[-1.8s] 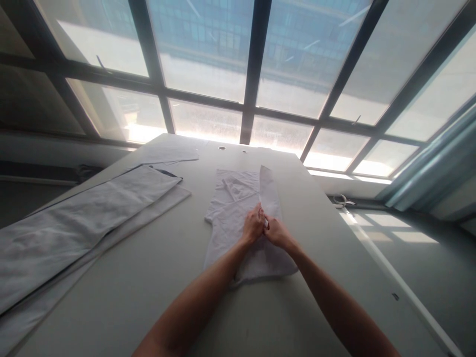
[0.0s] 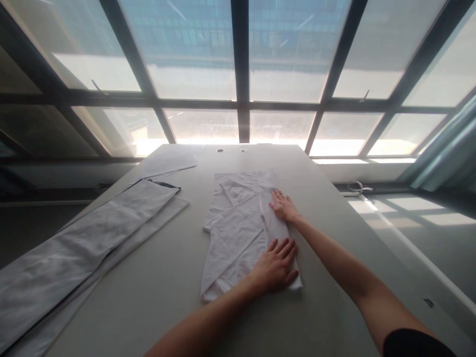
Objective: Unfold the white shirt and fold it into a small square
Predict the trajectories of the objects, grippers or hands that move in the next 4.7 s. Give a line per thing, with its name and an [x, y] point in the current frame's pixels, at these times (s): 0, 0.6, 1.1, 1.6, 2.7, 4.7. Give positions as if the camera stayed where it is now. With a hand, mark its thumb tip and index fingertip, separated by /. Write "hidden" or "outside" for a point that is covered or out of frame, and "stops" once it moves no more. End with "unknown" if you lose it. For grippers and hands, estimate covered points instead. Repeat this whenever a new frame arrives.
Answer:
white shirt: [247, 228] [248, 231] [248, 230] [250, 231] [248, 228] [269, 229]
left hand: [301, 275]/[301, 248] [302, 274]/[299, 248] [301, 272]/[299, 248] [301, 275]/[301, 252] [236, 226]/[243, 222] unknown
right hand: [271, 203]/[272, 193] [263, 179]/[268, 174] [256, 210]/[260, 200] [260, 193]/[264, 186] [245, 258]/[247, 237] [334, 273]/[309, 254]

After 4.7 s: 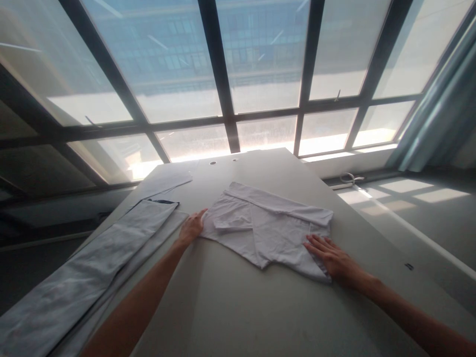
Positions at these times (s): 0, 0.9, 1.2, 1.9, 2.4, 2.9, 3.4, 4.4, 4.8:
white shirt: [266, 227] [267, 235] [268, 237] [272, 236] [268, 236] [271, 234] [272, 235] [273, 234] [272, 242]
right hand: [328, 256]/[303, 243] [274, 201]/[274, 194] [297, 200]/[302, 193] [304, 200]/[309, 193] [289, 204]/[288, 196] [286, 239]/[282, 226] [338, 265]/[323, 253] [342, 258]/[324, 250] [349, 260]/[333, 252]

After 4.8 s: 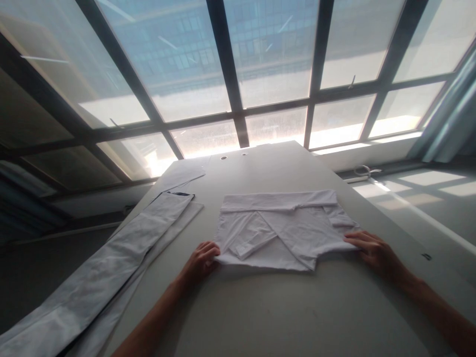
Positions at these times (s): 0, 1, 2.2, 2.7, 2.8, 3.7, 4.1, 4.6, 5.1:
white shirt: [281, 230] [280, 215] [280, 214] [281, 214] [283, 215] [280, 214] stops
left hand: [221, 258]/[218, 258] [221, 219]/[219, 215] [269, 232]/[267, 218] [261, 229]/[261, 217] [251, 229]/[249, 217] [281, 213]/[283, 205] [286, 214]/[290, 213] [293, 216]/[297, 217] [288, 214]/[292, 216]
right hand: [360, 248]/[343, 241] [335, 211]/[335, 213] [335, 211]/[341, 218] [276, 227]/[271, 215] [267, 232]/[262, 219] [284, 227]/[279, 220] [301, 202]/[297, 202] [293, 193]/[288, 204] [295, 201]/[294, 210]

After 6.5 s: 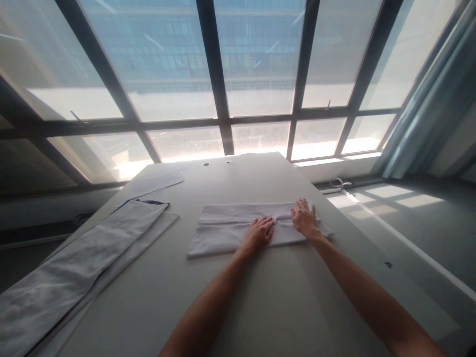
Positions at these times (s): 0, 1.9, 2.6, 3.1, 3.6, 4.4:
white shirt: [259, 227] [259, 226] [260, 225] [248, 225] [242, 226] [242, 227]
left hand: [272, 231]/[277, 221] [279, 224]/[278, 214] [277, 223]/[278, 213] [272, 217]/[273, 209] [264, 213]/[265, 212] [272, 226]/[270, 213]
right hand: [292, 209]/[294, 202] [317, 207]/[314, 206] [307, 208]/[304, 210] [283, 205]/[283, 204] [280, 204]/[275, 204] [271, 211]/[269, 204]

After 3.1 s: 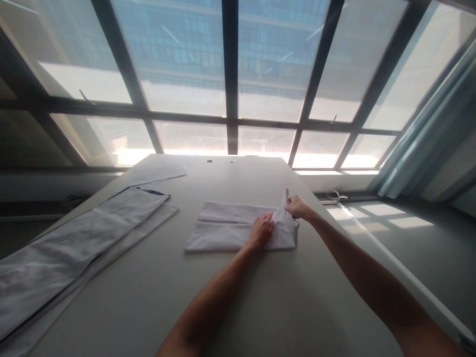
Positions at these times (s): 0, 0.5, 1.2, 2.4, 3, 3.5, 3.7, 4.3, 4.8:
right hand: [285, 210]/[285, 210] [281, 209]/[276, 209] [271, 215]/[270, 208] [257, 247]/[257, 230] [258, 245]/[258, 228] [269, 213]/[268, 205] [269, 214]/[271, 208] [269, 227]/[270, 217] [270, 232]/[273, 220]

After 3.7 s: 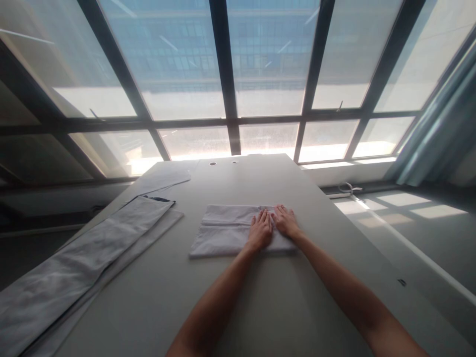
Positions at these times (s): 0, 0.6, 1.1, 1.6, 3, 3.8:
white shirt: [245, 230] [245, 230] [245, 229] [243, 229] [241, 232] [257, 229]
left hand: [271, 223]/[271, 212] [270, 221]/[270, 212] [255, 212]/[253, 204] [200, 221]/[201, 215] [207, 225]/[208, 226] unknown
right hand: [273, 213]/[275, 206] [273, 227]/[275, 216] [275, 232]/[277, 219] stops

